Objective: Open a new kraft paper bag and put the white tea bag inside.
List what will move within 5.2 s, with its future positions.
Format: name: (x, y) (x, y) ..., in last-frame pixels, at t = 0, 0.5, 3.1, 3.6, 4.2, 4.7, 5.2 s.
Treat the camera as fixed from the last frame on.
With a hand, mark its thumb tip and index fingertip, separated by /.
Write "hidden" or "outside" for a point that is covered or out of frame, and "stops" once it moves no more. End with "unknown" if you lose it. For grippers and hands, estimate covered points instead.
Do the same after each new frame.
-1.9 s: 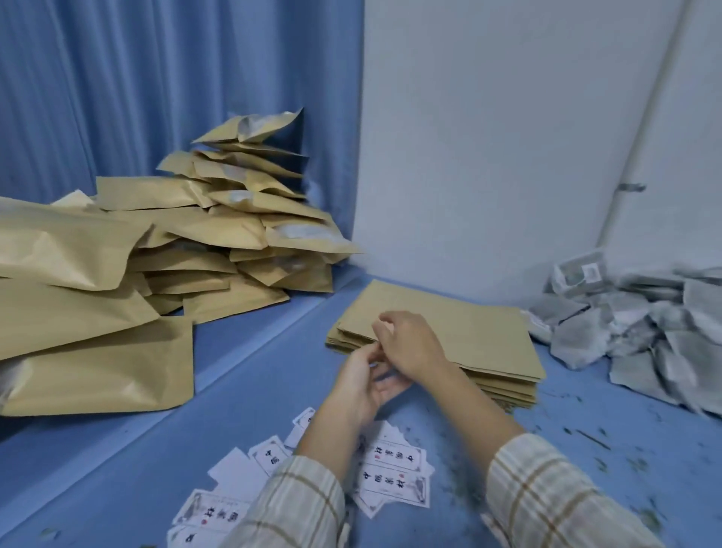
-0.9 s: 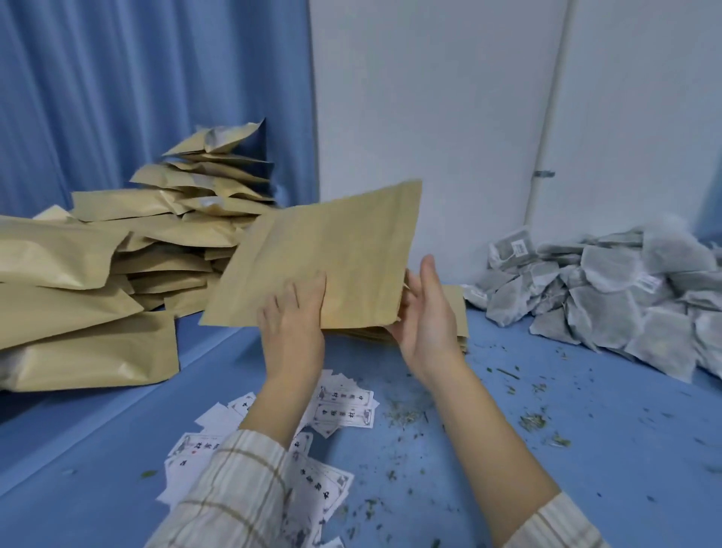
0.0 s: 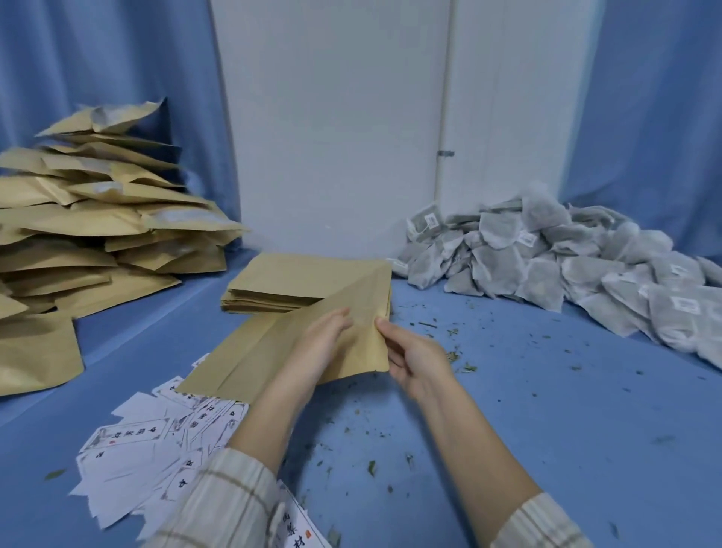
kraft paper bag: (296, 339) (285, 351) (380, 278) (368, 274) (364, 278) (367, 277) (384, 273)
white tea bag: (498, 269) (498, 269) (498, 269) (498, 269) (493, 275) (465, 264) hidden
left hand: (359, 319)/(357, 302) (350, 299)/(359, 314) (429, 264)/(418, 272) (411, 258)/(400, 266) (405, 259)/(396, 263) (408, 259)/(400, 265) (427, 258)/(423, 265)
right hand: (371, 325)/(370, 327) (350, 328)/(341, 324) (444, 267)/(440, 270) (462, 292)/(475, 280) (464, 294)/(474, 270) (484, 261)/(484, 264) (480, 269)/(482, 266)

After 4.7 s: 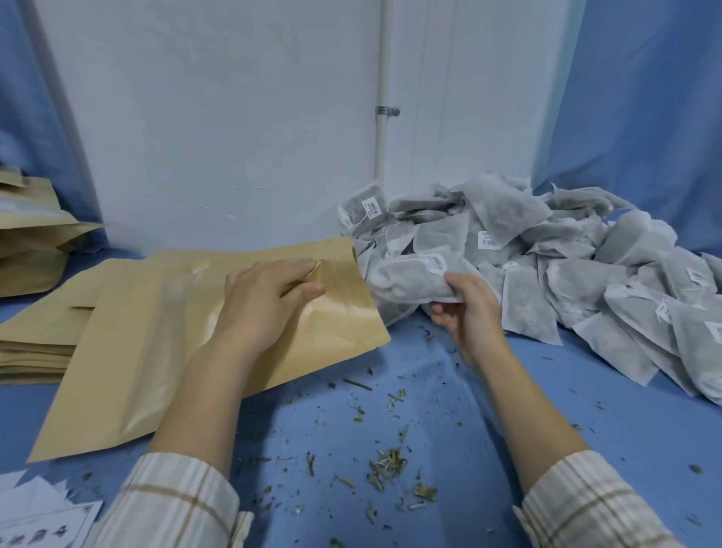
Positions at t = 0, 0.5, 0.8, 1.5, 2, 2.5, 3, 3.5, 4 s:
kraft paper bag: (209, 339) (240, 333) (231, 338) (261, 320) (222, 330) (279, 322) (212, 331) (207, 333) (214, 333)
white tea bag: (394, 311) (394, 311) (394, 311) (394, 311) (394, 311) (391, 310) (390, 309) (404, 278) hidden
left hand: (318, 278)/(306, 289) (349, 278)/(341, 292) (336, 274)/(322, 291) (367, 279)/(365, 279) (328, 267)/(316, 291) (372, 278)/(371, 276) (317, 266)/(304, 281) (317, 272)/(314, 297) (325, 270)/(326, 254)
right hand: (442, 275)/(443, 279) (437, 285)/(440, 278) (454, 286)/(460, 271) (389, 291)/(387, 300) (413, 288)/(439, 268) (373, 292)/(373, 294) (373, 327)/(397, 284) (406, 294)/(412, 271) (384, 286)/(375, 275)

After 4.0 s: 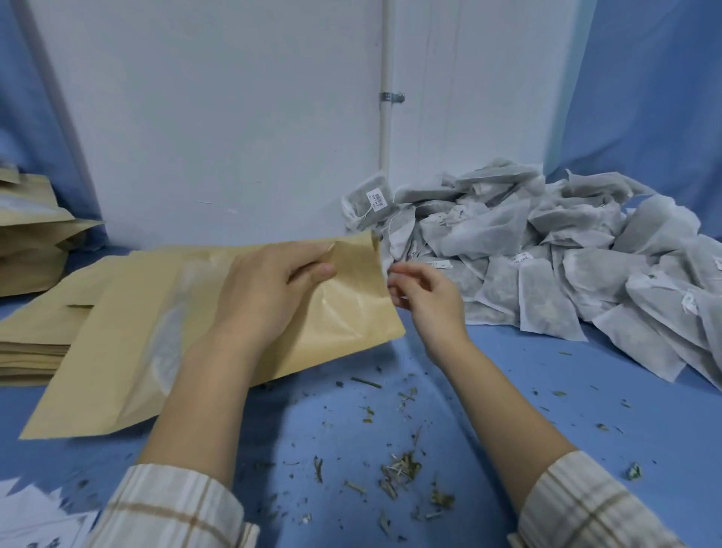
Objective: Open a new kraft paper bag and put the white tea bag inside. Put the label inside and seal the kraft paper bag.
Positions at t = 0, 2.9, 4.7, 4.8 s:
kraft paper bag: (214, 332) outside hidden hidden
left hand: (331, 264)/(331, 247) outside unknown
right hand: (393, 280)/(383, 269) outside unknown

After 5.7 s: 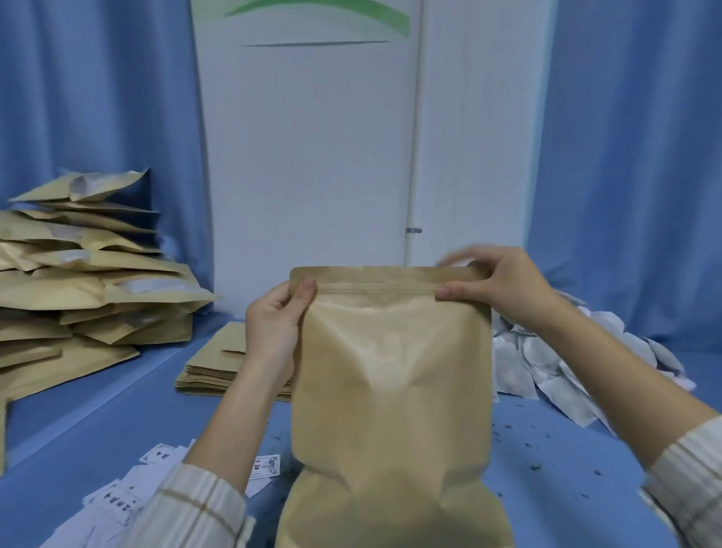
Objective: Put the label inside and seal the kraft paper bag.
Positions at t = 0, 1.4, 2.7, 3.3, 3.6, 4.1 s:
kraft paper bag: (391, 412) (421, 409) (409, 398) (413, 409) (401, 411) (402, 409)
left hand: (312, 277)/(317, 299) (359, 286)/(359, 310) (348, 290)/(332, 310) (345, 293)/(325, 315) (332, 293)/(317, 309) (314, 293)/(296, 310)
right hand: (433, 293)/(436, 264) (371, 306)/(405, 292) (423, 306)/(451, 296) (391, 307)/(407, 298) (410, 307)/(441, 304) (445, 312)/(476, 306)

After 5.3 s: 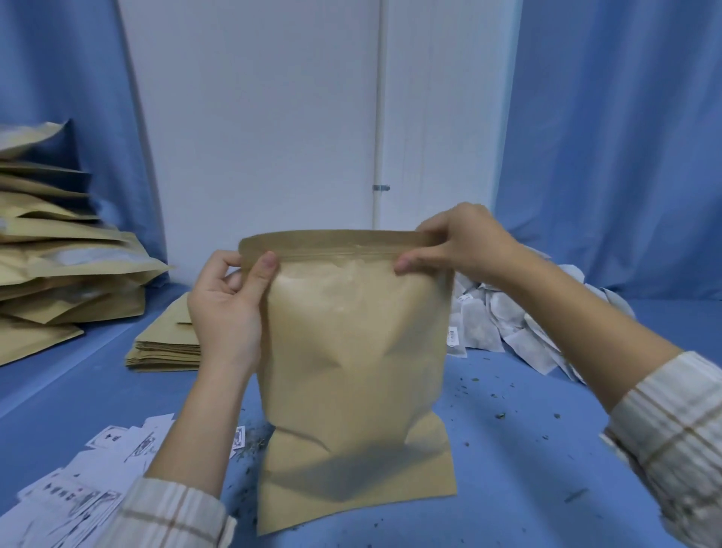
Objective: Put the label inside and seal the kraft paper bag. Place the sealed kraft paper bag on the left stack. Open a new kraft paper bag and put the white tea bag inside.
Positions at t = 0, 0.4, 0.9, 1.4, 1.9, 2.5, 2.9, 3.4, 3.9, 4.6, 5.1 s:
kraft paper bag: (353, 375) (353, 376) (328, 342) (14, 233) outside outside hidden hidden hidden hidden hidden
kraft paper bag: (184, 314) (184, 314) (184, 314) (184, 314) (184, 314) (244, 302) (251, 310) (198, 308) (199, 268) (227, 388) (228, 394)
left hand: (263, 254)/(241, 273) (301, 354)/(287, 316) (284, 345)/(280, 338) outside outside (199, 351)/(205, 334) (213, 349)/(220, 343) (209, 327)/(220, 324) (158, 315)/(203, 290) (205, 405)/(238, 370) (298, 349)/(298, 361)
right hand: (393, 266)/(443, 260) (421, 292)/(412, 289) (381, 353)/(380, 333) (92, 254)/(112, 243) outside (234, 314)/(244, 316) (264, 332)/(268, 328) (247, 353)/(242, 337) (309, 223)/(286, 238) (296, 339)/(300, 340) (298, 375)/(289, 375)

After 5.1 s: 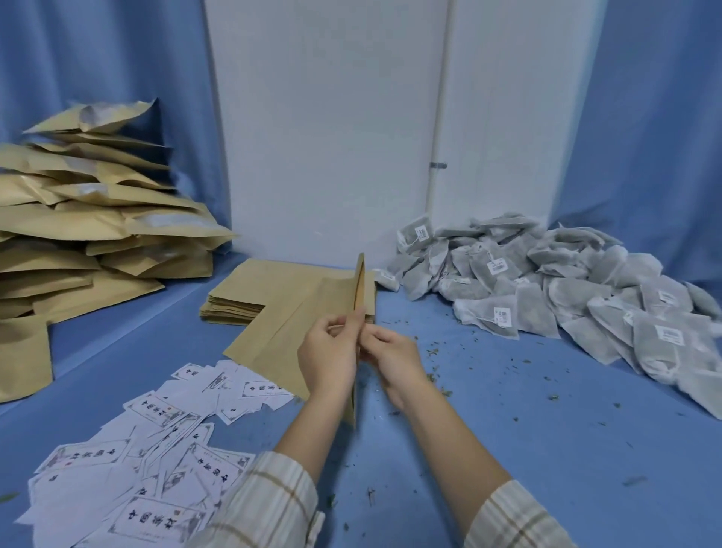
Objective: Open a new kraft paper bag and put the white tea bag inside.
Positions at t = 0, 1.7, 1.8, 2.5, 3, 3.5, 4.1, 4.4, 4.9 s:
kraft paper bag: (299, 333) hidden hidden (354, 327) (349, 312) (351, 326) (375, 316) (367, 325) (363, 324)

